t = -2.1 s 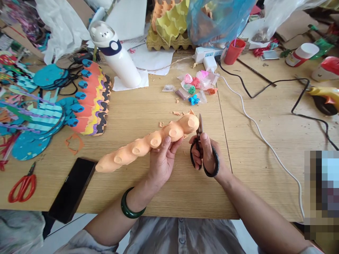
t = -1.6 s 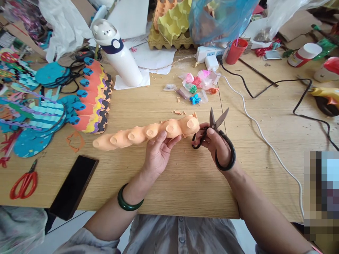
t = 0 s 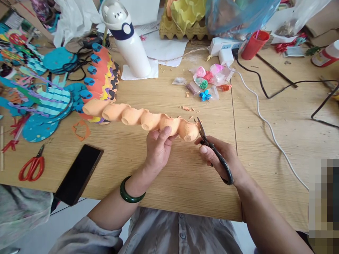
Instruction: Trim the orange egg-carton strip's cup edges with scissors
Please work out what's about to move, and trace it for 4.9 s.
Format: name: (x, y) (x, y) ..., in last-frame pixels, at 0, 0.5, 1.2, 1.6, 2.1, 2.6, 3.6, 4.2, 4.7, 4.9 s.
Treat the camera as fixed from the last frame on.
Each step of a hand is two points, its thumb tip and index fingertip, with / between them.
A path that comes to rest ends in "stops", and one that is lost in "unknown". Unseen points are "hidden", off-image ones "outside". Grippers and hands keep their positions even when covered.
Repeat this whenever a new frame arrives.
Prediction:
orange egg-carton strip: (144, 119) (145, 120) (154, 120) (153, 120) (153, 117) (155, 117) (152, 117) (153, 119) (145, 125) (144, 126)
black-handled scissors: (209, 146) (209, 147) (208, 146) (208, 147) (205, 146) (203, 151) (207, 144) (206, 141) (214, 138) (207, 144)
left hand: (170, 124)/(169, 117) (172, 125)/(171, 118) (171, 122)/(174, 119) (170, 122)/(173, 119) (170, 121)/(174, 118) (168, 119)/(172, 118) (164, 115)/(168, 115) (174, 125)/(178, 120) (166, 121)/(170, 116) (166, 123)/(168, 116)
right hand: (197, 147)/(198, 151) (196, 146)/(201, 155) (195, 149)/(200, 152) (194, 145)/(203, 157) (190, 150)/(196, 152) (188, 147)/(202, 159) (202, 141)/(194, 142) (197, 140)/(203, 147) (217, 125)/(203, 135) (214, 131)/(195, 143)

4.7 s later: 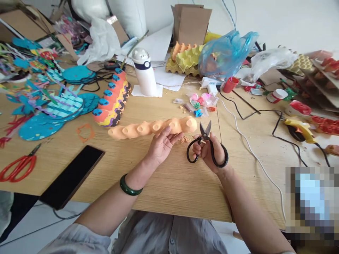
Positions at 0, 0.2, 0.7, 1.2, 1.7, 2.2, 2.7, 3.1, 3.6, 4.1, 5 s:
orange egg-carton strip: (154, 128) (153, 128) (158, 137) (158, 139) (159, 142) (159, 140) (160, 141) (161, 142) (163, 142) (163, 142) (160, 130)
left hand: (171, 125)/(173, 123) (171, 126)/(172, 123) (180, 133)/(177, 127) (180, 133)/(178, 128) (184, 136)/(180, 129) (179, 133)/(178, 129) (178, 132)/(180, 130) (180, 135)/(180, 133) (185, 136)/(184, 131) (182, 134)/(183, 132) (180, 134)/(179, 129)
right hand: (208, 130)/(197, 139) (206, 133)/(191, 144) (207, 133)/(193, 142) (205, 135)/(193, 144) (206, 134)/(195, 144) (207, 135)/(193, 144) (204, 135)/(194, 144) (207, 135)/(196, 146) (208, 135)/(196, 144) (208, 133)/(196, 145) (203, 134)/(201, 147)

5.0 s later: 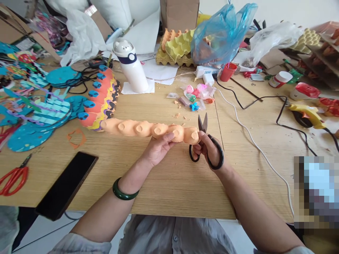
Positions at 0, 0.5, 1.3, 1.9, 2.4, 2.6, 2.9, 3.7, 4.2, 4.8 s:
orange egg-carton strip: (151, 130) (154, 124) (154, 122) (155, 121) (155, 121) (156, 122) (155, 122) (151, 116) (150, 117) (157, 123)
black-handled scissors: (204, 139) (197, 141) (203, 148) (199, 145) (199, 145) (199, 145) (199, 145) (205, 149) (209, 138) (190, 136)
small bag of green clay: (192, 99) (192, 99) (192, 99) (191, 97) (188, 94) (186, 99) stops
left hand: (174, 132)/(173, 127) (172, 127)/(172, 126) (159, 120)/(160, 123) (164, 122)/(164, 126) (164, 121)/(163, 126) (164, 122)/(164, 126) (164, 121)/(164, 126) (162, 126)/(166, 125) (162, 127)/(164, 126) (174, 130)/(176, 128)
right hand: (199, 130)/(198, 144) (190, 134)/(195, 144) (207, 146)/(209, 144) (195, 98)/(195, 98) (192, 98)/(193, 100) (183, 101)/(182, 102) (181, 101)/(178, 105) (206, 155)/(211, 139) (205, 143)/(206, 133) (186, 141)/(189, 132)

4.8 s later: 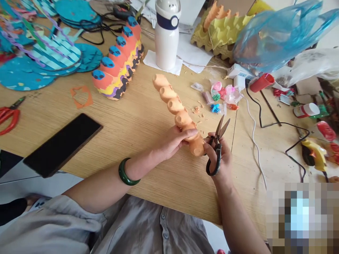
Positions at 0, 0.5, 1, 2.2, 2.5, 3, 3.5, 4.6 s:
orange egg-carton strip: (180, 114) (164, 99) (169, 101) (168, 99) (169, 100) (164, 92) (168, 93) (173, 109)
black-handled scissors: (217, 143) (207, 146) (203, 148) (202, 151) (204, 148) (201, 150) (202, 152) (203, 149)
left hand: (199, 129)/(198, 126) (188, 118)/(185, 118) (187, 120)/(185, 119) (189, 123)/(186, 121) (189, 122)/(185, 120) (190, 124)/(185, 119) (190, 125)/(185, 119) (185, 120)/(184, 121)
right hand: (203, 144)/(208, 135) (201, 150)/(204, 138) (199, 150)/(199, 141) (193, 153)/(198, 147) (193, 151)/(200, 144) (193, 152)/(199, 146) (194, 152)/(199, 150) (196, 152)/(200, 143)

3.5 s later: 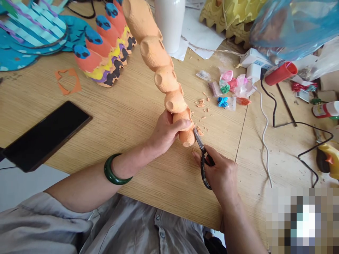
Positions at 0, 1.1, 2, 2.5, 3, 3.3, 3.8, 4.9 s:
orange egg-carton strip: (166, 79) (172, 100) (175, 100) (176, 104) (172, 96) (170, 95) hidden (162, 89)
left hand: (193, 120)/(187, 113) (187, 113)/(186, 115) (189, 115)/(187, 117) stops
right hand: (195, 151)/(200, 149) (197, 151)/(203, 142) (193, 152)/(200, 144) (194, 153)/(199, 146) (195, 150)/(204, 141) (193, 152)/(200, 143) (193, 152)/(200, 147) (196, 150)/(202, 144)

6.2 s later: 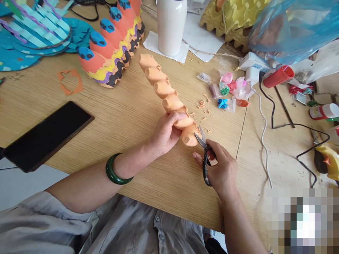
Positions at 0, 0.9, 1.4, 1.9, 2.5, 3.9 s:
orange egg-carton strip: (169, 99) (173, 101) (172, 97) (171, 98) (170, 88) (168, 102)
left hand: (189, 111)/(181, 117) (189, 114)/(183, 117) (191, 117)/(187, 118) (190, 116)/(184, 118) (193, 120)/(186, 116) (185, 109)/(183, 110)

